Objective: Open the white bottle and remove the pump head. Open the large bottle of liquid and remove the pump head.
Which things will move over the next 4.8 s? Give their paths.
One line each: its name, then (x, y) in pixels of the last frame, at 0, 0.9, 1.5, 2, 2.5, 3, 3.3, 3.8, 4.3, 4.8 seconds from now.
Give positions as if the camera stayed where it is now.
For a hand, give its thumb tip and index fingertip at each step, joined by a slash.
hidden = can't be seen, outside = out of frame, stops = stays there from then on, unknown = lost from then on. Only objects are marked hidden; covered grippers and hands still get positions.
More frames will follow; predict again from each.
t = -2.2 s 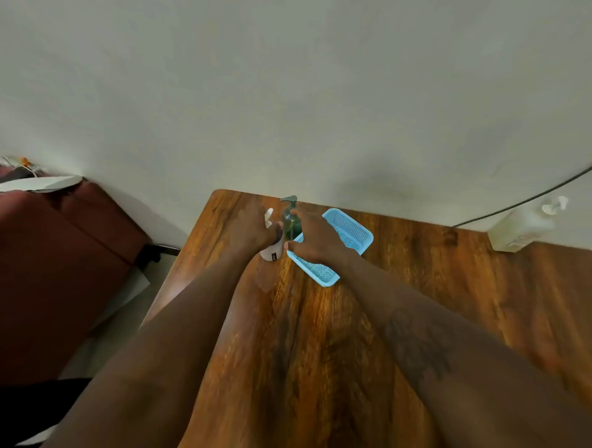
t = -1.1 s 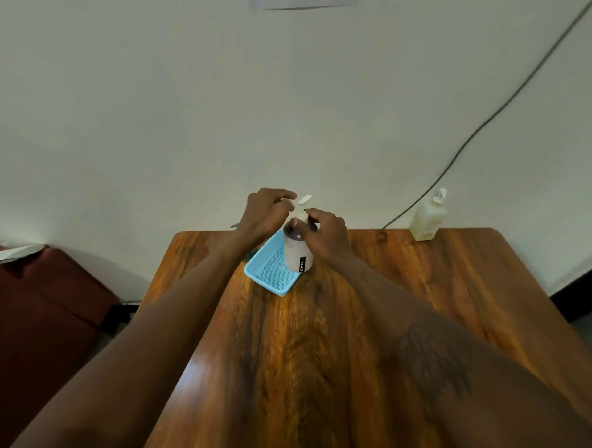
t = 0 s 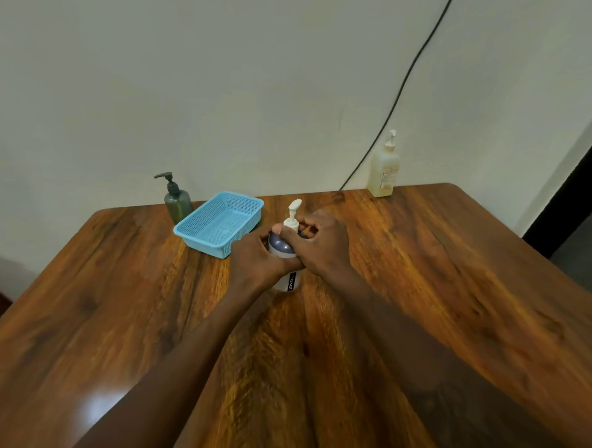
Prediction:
white bottle with purple top: (286, 262) (260, 310) (254, 306) (247, 314) (236, 315) (239, 317) (239, 318) (242, 324) stops
small white pump head: (291, 221) (261, 261) (259, 264) (272, 258) (292, 251) (281, 318) (283, 326) (281, 322) stops
left hand: (308, 255)/(290, 235) (279, 316)/(257, 268) (274, 315)/(257, 269) (265, 324)/(251, 279) (251, 327)/(230, 284) (254, 330)/(233, 283) (255, 328)/(230, 275) (277, 284)/(251, 229) (358, 203)/(342, 164) (390, 180)/(376, 152)
right hand: (279, 226)/(292, 223) (256, 273)/(261, 263) (258, 280)/(256, 236) (256, 276)/(263, 254) (277, 266)/(291, 250) (269, 306)/(285, 314) (270, 316)/(287, 323) (282, 265)/(299, 249) (360, 178)/(374, 173) (387, 151)/(402, 147)

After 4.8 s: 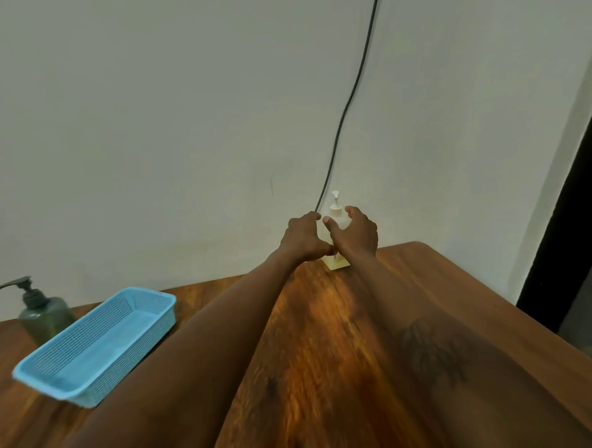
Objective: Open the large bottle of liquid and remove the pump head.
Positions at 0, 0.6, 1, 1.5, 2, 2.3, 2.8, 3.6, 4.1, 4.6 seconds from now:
large translucent rectangular bottle: (336, 238) (321, 253) (297, 314) (226, 430) outside outside outside outside outside outside
long white pump head: (336, 208) (317, 221) (285, 251) (143, 376) outside outside hidden hidden hidden outside
left hand: (338, 251)/(317, 217) (325, 259)/(298, 225) (308, 302)/(289, 273) (224, 439)/(210, 366) outside/(148, 401) outside/(129, 417) outside/(121, 428) outside/(186, 404) outside/(204, 399) outside/(225, 414)
right hand: (327, 216)/(346, 209) (308, 227)/(318, 216) (269, 255)/(289, 239) (172, 348)/(179, 309) (88, 386)/(121, 350) (7, 430)/(132, 360) outside/(118, 350) (114, 395)/(162, 329) (230, 186)/(311, 143) (302, 372)/(309, 355)

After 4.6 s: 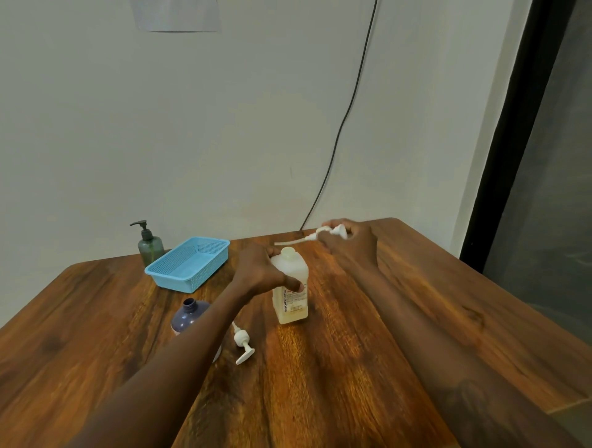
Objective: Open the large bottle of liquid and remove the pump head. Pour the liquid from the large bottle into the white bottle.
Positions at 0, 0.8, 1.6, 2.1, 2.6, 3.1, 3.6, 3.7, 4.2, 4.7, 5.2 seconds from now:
white bottle with purple top: (194, 325) (194, 325) (194, 325) (195, 336) (198, 331) (211, 300) (224, 291) (225, 291) (226, 293) (225, 296) (224, 298)
large translucent rectangular bottle: (290, 287) (298, 293) (298, 293) (272, 301) (251, 305) (256, 267) (267, 245) (268, 246) (272, 248) stops
long white pump head: (324, 233) (332, 299) (309, 333) stops
left hand: (301, 285)/(283, 264) (306, 290)/(288, 267) (254, 288)/(235, 250) (210, 327)/(193, 283) (210, 332)/(192, 300) (223, 296)/(208, 273) (239, 288)/(223, 265) (241, 288)/(225, 266) (242, 289)/(226, 267) (242, 294)/(226, 269) (241, 296)/(227, 271)
right hand: (321, 233)/(323, 228) (330, 293)/(340, 303) (294, 297)/(300, 250) (263, 304)/(272, 265) (236, 312)/(252, 273) (236, 274)/(255, 234) (253, 262)/(260, 224) (256, 262)/(261, 225) (265, 266)/(261, 227) stops

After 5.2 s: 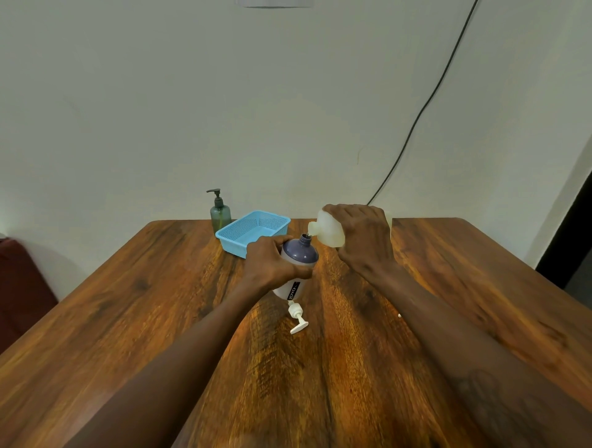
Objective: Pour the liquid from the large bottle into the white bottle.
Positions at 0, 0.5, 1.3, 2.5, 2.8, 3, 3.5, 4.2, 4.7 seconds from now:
large translucent rectangular bottle: (346, 229) (349, 227) (350, 226) (350, 227) (350, 227) (350, 227) (348, 234) (343, 264) (341, 272)
left hand: (312, 270)/(299, 244) (312, 272)/(299, 246) (312, 276)/(298, 250) (311, 281)/(300, 254) (310, 282)/(299, 255) (311, 281)/(299, 255) (310, 282)/(299, 254) (320, 275)/(305, 251) (307, 273)/(289, 245)
right hand: (337, 248)/(333, 208) (340, 247)/(334, 208) (343, 248)/(334, 208) (341, 249)/(332, 209) (341, 249)/(331, 210) (342, 249)/(330, 210) (338, 254)/(331, 214) (324, 268)/(345, 233) (316, 266)/(338, 224)

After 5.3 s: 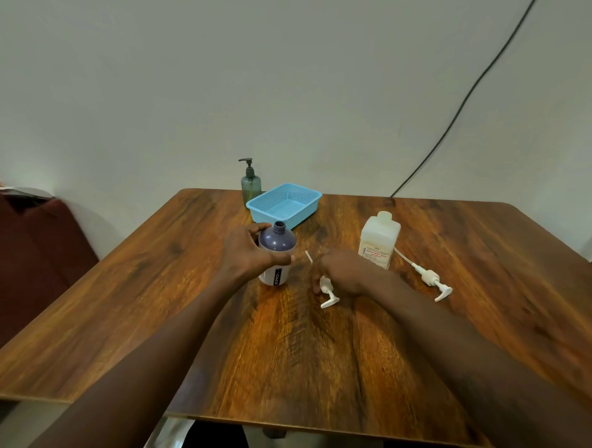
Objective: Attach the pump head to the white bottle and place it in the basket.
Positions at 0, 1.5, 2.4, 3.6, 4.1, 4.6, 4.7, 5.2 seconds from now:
white bottle with purple top: (276, 256) (297, 254) (310, 240) (309, 242) (308, 245) (290, 218) (286, 208) (274, 188)
small white pump head: (326, 285) (308, 191) (316, 194) (313, 199) (316, 201) (291, 188) (289, 178) (274, 163)
left hand: (293, 255)/(276, 229) (314, 254)/(295, 222) (333, 231)/(314, 206) (325, 236)/(311, 211) (326, 240)/(312, 206) (308, 214)/(291, 193) (306, 205)/(289, 186) (290, 182)/(271, 171)
right hand: (333, 290)/(316, 285) (304, 197)/(307, 178) (308, 202)/(320, 190) (308, 197)/(307, 188) (306, 209)/(306, 195) (287, 201)/(296, 178) (286, 189)/(294, 169) (298, 207)/(295, 185)

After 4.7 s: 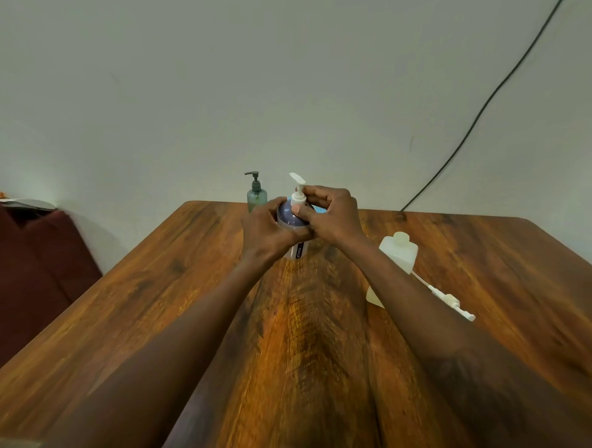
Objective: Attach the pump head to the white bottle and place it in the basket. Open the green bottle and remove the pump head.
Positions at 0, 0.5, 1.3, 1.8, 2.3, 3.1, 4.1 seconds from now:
white bottle with purple top: (295, 229) (281, 206) (295, 199) (299, 198) stops
small white pump head: (298, 197) (281, 179) (295, 173) (301, 175) stops
green pump bottle: (257, 200) (257, 200) (257, 200) (257, 200) (257, 200) (257, 200) (261, 184)
left hand: (316, 226)/(298, 204) (297, 198)/(278, 186) (308, 193)/(294, 183) (312, 195)/(297, 184) (314, 191)/(293, 181) (299, 188)/(281, 180) (276, 208)/(260, 196)
right hand: (295, 208)/(303, 186) (305, 224)/(302, 200) (300, 225)/(302, 219) (299, 220)/(302, 213) (301, 220)/(302, 211) (294, 219)/(303, 206) (271, 198)/(284, 191)

